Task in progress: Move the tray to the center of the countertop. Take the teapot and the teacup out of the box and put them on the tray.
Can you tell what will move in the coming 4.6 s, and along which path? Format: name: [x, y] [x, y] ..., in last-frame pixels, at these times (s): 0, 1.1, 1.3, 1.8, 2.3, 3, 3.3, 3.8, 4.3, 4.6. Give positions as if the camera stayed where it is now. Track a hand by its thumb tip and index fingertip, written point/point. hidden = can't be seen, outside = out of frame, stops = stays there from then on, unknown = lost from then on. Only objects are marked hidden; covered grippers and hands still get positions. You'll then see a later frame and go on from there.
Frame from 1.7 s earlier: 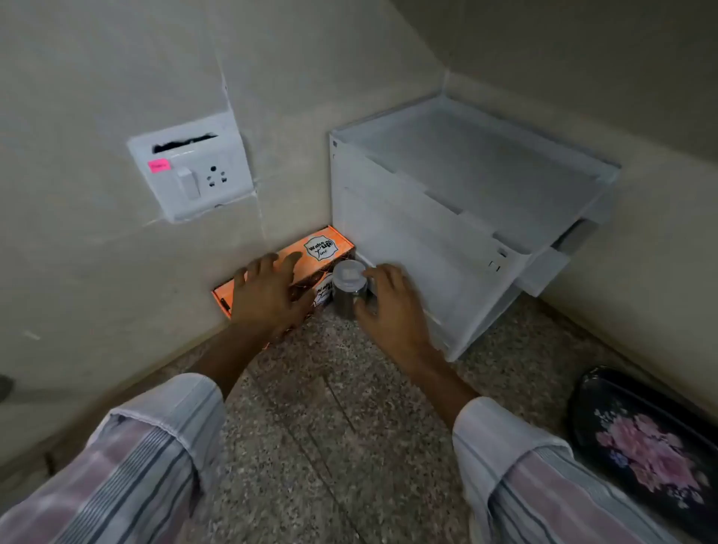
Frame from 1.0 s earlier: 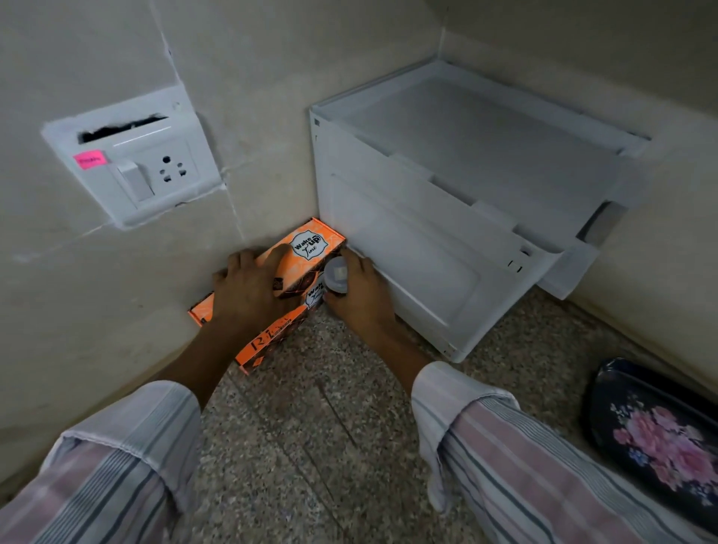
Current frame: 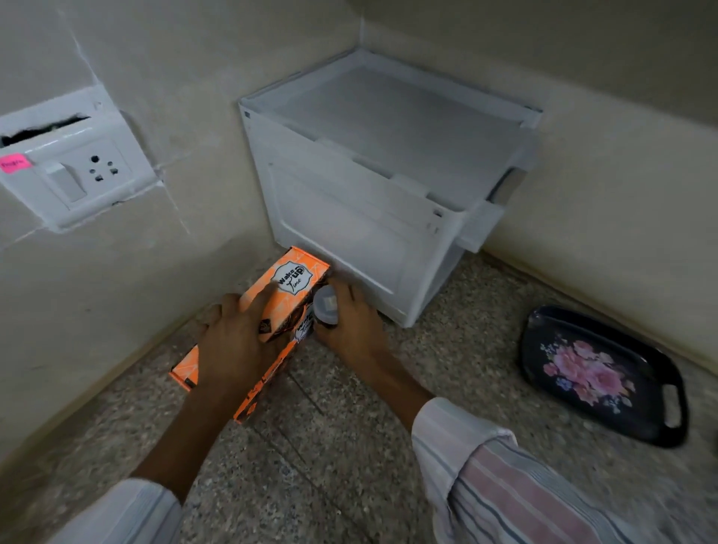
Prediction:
orange tea set box: [258, 325] [377, 395] stops
small condiment jar with clear lid: [326, 308] [467, 397] [472, 405] [478, 409] stops
black floral tray: [598, 375] [598, 375] [598, 375] [591, 370] [578, 367] outside outside outside outside outside
left hand: [291, 335]/[269, 286] [438, 433]/[404, 373] [436, 437]/[408, 374] [586, 384]/[576, 346] [537, 374]/[542, 351] outside/[578, 521] outside/[587, 532] outside/[592, 533] outside/[552, 502] [501, 495]/[505, 441]
right hand: [311, 326]/[329, 279] [461, 420]/[486, 371] [463, 427]/[494, 373] [687, 444]/[689, 430] [690, 457]/[679, 430] outside outside outside outside [522, 467]/[548, 438]

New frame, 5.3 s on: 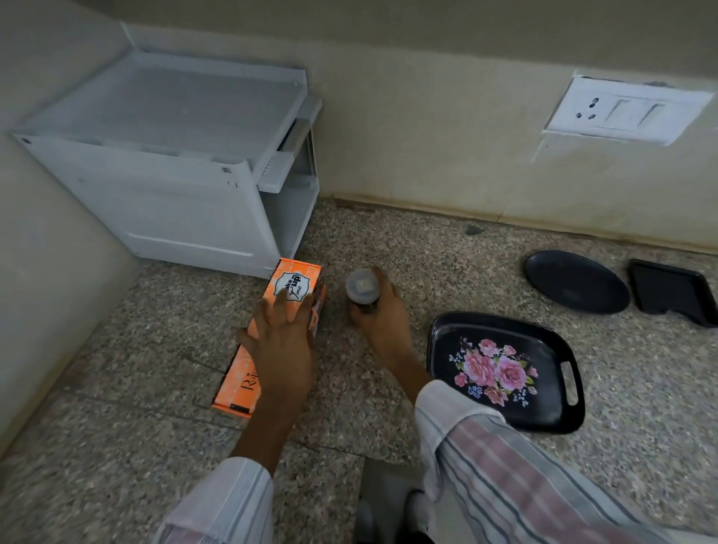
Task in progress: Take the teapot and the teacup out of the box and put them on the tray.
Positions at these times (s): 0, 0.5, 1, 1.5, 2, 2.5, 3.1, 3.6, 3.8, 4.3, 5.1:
orange tea set box: [273, 334] [290, 332] [306, 356] [291, 384] [276, 375] [266, 372] stops
white teapot with orange trim: hidden hidden hidden hidden [299, 394] [299, 394] [296, 385] [302, 390] [348, 359] [469, 340] [471, 346]
left hand: [306, 338]/[304, 300] [266, 311]/[256, 297] [288, 352]/[296, 331] [336, 374]/[324, 347] [306, 358]/[289, 331] [278, 354]/[264, 329] [272, 378]/[273, 343] [282, 378]/[283, 343] [331, 365]/[335, 329] [453, 349]/[462, 328] [443, 352]/[435, 322]
right hand: [352, 307]/[373, 268] [338, 302]/[360, 273] [300, 349]/[330, 322] [335, 379]/[333, 365] [344, 368]/[337, 361] [345, 368]/[345, 349] [289, 396]/[318, 394] [287, 392]/[317, 380] [333, 371]/[360, 363] [455, 349]/[473, 344] [447, 358]/[486, 333]

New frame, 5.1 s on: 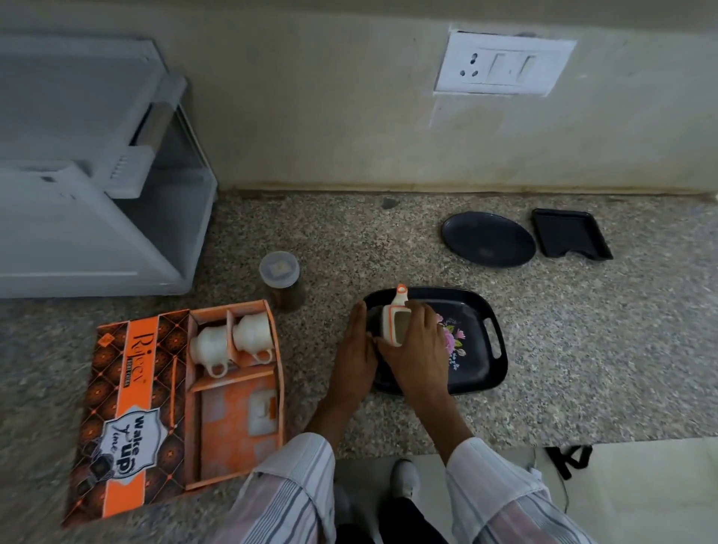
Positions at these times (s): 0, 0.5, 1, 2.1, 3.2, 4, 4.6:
small rectangular teapot lid: [263, 412] hidden hidden [406, 326] [396, 324] stops
left hand: [371, 336]/[360, 307] [251, 368]/[238, 331] [225, 400]/[219, 370] [364, 332]/[356, 310] [363, 329]/[353, 307] [248, 380]/[229, 346] [241, 379]/[221, 347]
right hand: [374, 342]/[409, 309] [277, 390]/[277, 388] [244, 432]/[250, 401] [392, 348]/[402, 305] [384, 350]/[391, 291] [255, 365]/[253, 325] [249, 375]/[247, 324]

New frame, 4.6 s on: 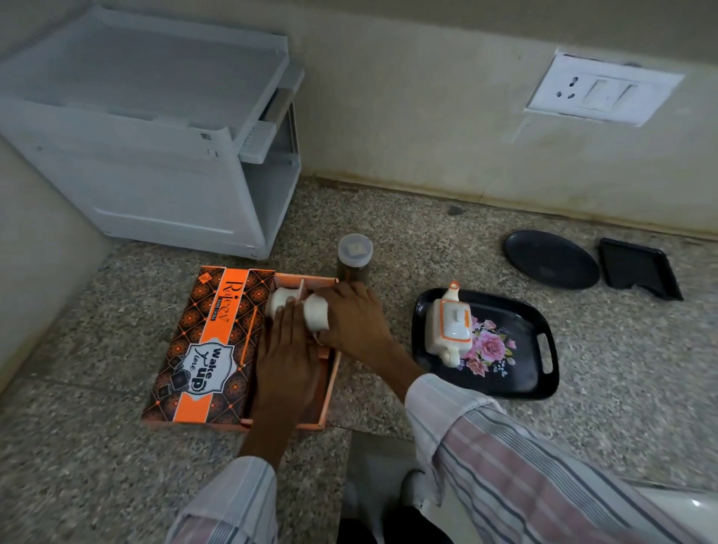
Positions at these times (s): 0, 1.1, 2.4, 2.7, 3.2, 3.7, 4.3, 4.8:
white teacup with orange rim: [316, 312] [504, 318] [511, 322] [513, 321] [525, 322] stops
white teacup with orange rim: [284, 302] [284, 302] [284, 302] [284, 302] [284, 302] [281, 304] [290, 291] [474, 311]
left hand: [311, 339]/[295, 308] [424, 330]/[418, 303] [426, 332]/[422, 301] [427, 331]/[424, 301] [354, 331]/[343, 297] [289, 340]/[269, 314] [286, 330]/[270, 300] [419, 333]/[413, 306]
right hand: [317, 338]/[320, 293] [502, 335]/[516, 295] [517, 341]/[528, 299] [514, 338]/[533, 298] [397, 310]/[403, 284] [283, 322]/[291, 286] [275, 306]/[299, 275] [460, 327]/[479, 287]

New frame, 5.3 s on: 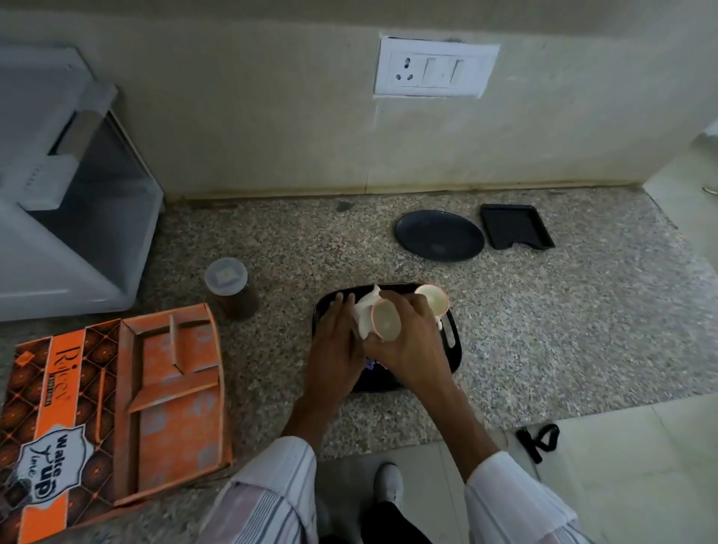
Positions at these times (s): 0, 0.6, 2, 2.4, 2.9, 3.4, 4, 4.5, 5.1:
white teapot with orange trim: [365, 317] [382, 324] [365, 326] stops
small rectangular teapot lid: [351, 324] [351, 324] [351, 324] [351, 324] [351, 324] [351, 324] [390, 313] [385, 299] [360, 314]
white teacup with orange rim: [384, 320] [434, 323] [435, 337] [434, 339] [435, 340] [435, 337] [443, 341] stops
left hand: [362, 332]/[348, 298] [411, 351]/[389, 289] [375, 359]/[356, 294] [365, 359]/[343, 293] [363, 360]/[335, 293] [363, 360]/[332, 293] [357, 359]/[328, 299] [353, 361]/[325, 302] [351, 367]/[320, 305]
right hand: [368, 341]/[381, 293] [420, 336]/[432, 308] [426, 355]/[439, 307] [425, 362]/[441, 316] [427, 363]/[444, 319] [415, 340]/[445, 302] [399, 313]/[395, 312] [396, 296]/[392, 292] [370, 308]/[378, 319]

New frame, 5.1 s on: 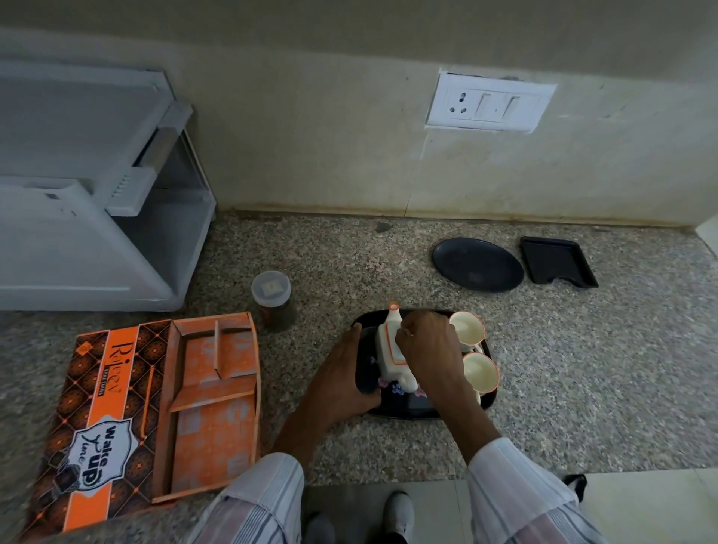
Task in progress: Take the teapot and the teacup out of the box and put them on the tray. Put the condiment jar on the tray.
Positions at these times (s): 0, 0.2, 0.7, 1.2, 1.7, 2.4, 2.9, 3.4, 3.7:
left hand: [383, 391]/[357, 325] [382, 389]/[356, 324] [383, 393]/[355, 326] [382, 397]/[353, 327] [378, 400]/[351, 330] [342, 397]/[301, 333] [326, 362]/[287, 315] [285, 333]/[250, 305] [289, 366]/[246, 337]
right hand: [409, 333]/[417, 346] [401, 334]/[408, 337] [388, 349]/[409, 328] [380, 352]/[404, 330] [381, 354]/[403, 332] [374, 346]/[394, 330] [379, 339]/[396, 317] [280, 305]/[293, 275] [259, 310]/[270, 264]

